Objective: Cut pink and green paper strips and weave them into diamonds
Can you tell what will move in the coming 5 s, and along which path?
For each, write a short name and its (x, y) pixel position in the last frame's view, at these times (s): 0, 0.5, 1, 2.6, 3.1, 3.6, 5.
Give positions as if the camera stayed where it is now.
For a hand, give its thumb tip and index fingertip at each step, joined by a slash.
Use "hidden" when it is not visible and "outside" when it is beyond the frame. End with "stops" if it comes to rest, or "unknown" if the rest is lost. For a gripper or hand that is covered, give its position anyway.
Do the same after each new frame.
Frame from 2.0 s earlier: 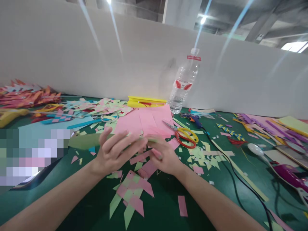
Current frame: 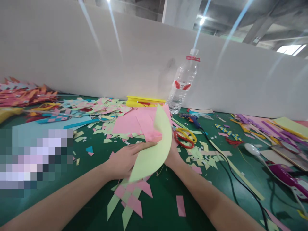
light green paper sheet: (156, 151) (173, 117) (186, 132) (143, 126) (161, 129) hidden (164, 121)
left hand: (150, 158)/(151, 148) (138, 146)/(144, 133) (145, 149)/(145, 151) (122, 130)/(115, 140) (135, 147)/(147, 140) (144, 161)/(143, 159) (100, 116)/(95, 110)

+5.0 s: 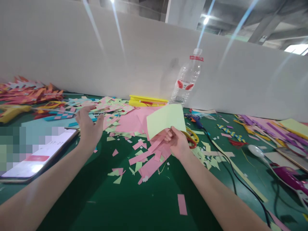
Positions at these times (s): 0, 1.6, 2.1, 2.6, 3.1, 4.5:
light green paper sheet: (167, 120) (110, 134) (130, 129) (151, 118) (152, 117) (154, 116)
right hand: (171, 126)/(173, 133) (143, 160)/(144, 142) (143, 157)/(147, 138) (155, 137)/(153, 143) stops

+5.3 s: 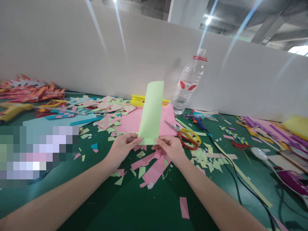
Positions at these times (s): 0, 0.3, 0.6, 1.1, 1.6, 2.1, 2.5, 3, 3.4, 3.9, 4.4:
light green paper sheet: (152, 114) (151, 115) (151, 115) (156, 116) (148, 122) (147, 123) (150, 122) (151, 129) (147, 134) (147, 134) (145, 140)
left hand: (144, 138)/(143, 138) (145, 138)/(145, 138) (145, 138)/(144, 139) (144, 137)/(140, 142) (144, 137)/(139, 144) (142, 136)/(134, 146) (145, 139)/(144, 144) (146, 141)/(144, 148) (145, 139)/(145, 140) (143, 137)/(140, 144) (140, 134)/(139, 140)
right hand: (156, 139)/(152, 139) (157, 138)/(155, 141) (157, 138)/(156, 142) (155, 138)/(155, 143) (155, 141)/(155, 145) (154, 144)/(155, 148) (155, 142)/(154, 145) (155, 141)/(154, 146) (152, 145)/(153, 151) (151, 147)/(155, 154) (151, 149)/(155, 156)

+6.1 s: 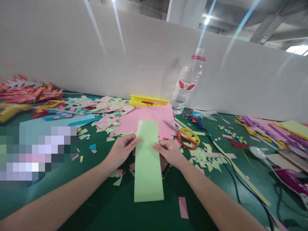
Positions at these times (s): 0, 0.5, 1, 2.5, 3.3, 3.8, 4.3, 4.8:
light green paper sheet: (148, 159) (148, 161) (148, 161) (148, 172) (152, 181) (150, 181) (153, 181) (153, 181)
left hand: (143, 137)/(137, 148) (143, 138)/(136, 148) (143, 138)/(135, 148) (134, 131)/(134, 137) (141, 138)/(138, 147) stops
right hand: (151, 145)/(165, 152) (154, 142)/(157, 150) (154, 141)/(156, 150) (151, 150)/(159, 157) (154, 141)/(158, 149) stops

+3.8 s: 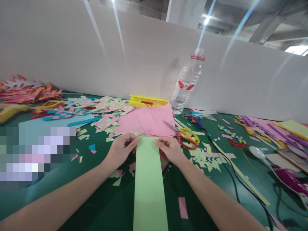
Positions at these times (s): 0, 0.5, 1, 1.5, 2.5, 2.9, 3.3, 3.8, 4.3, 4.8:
light green paper sheet: (149, 181) (152, 181) (152, 181) (155, 181) (152, 180) (151, 176) (151, 175) (149, 171) (149, 169) (149, 163)
left hand: (140, 138)/(139, 145) (140, 138)/(139, 146) (141, 138)/(139, 146) (141, 138)/(140, 144) (143, 141)/(140, 147) (143, 143)/(143, 144) (144, 144)/(143, 143) (145, 146)/(145, 149) (146, 147)/(143, 152) (147, 150)/(145, 155)
right hand: (154, 141)/(158, 149) (154, 140)/(158, 148) (153, 141)/(159, 148) (154, 140)/(158, 147) (156, 139)/(159, 146) (157, 138)/(160, 144) (158, 137)/(160, 143) (161, 134)/(161, 141) (163, 133)/(163, 140) (165, 131)/(166, 139)

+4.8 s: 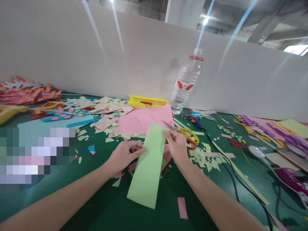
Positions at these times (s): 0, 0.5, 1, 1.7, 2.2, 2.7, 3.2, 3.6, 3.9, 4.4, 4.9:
light green paper sheet: (149, 164) (146, 164) (146, 151) (150, 142) (150, 143) (152, 139) (154, 137) (154, 136) (156, 134) (158, 131) (158, 131)
left hand: (146, 150)/(145, 155) (146, 147)/(141, 153) (139, 139)/(135, 147) (142, 141)/(142, 145) (142, 141)/(140, 148) (143, 142)/(142, 146) stops
right hand: (165, 131)/(165, 139) (166, 130)/(164, 138) (153, 142)/(154, 149) (156, 138)/(158, 145) (156, 138)/(157, 144) (159, 135)/(159, 142) (161, 134)/(160, 140) (162, 133)/(161, 140) (164, 132)/(163, 137) stops

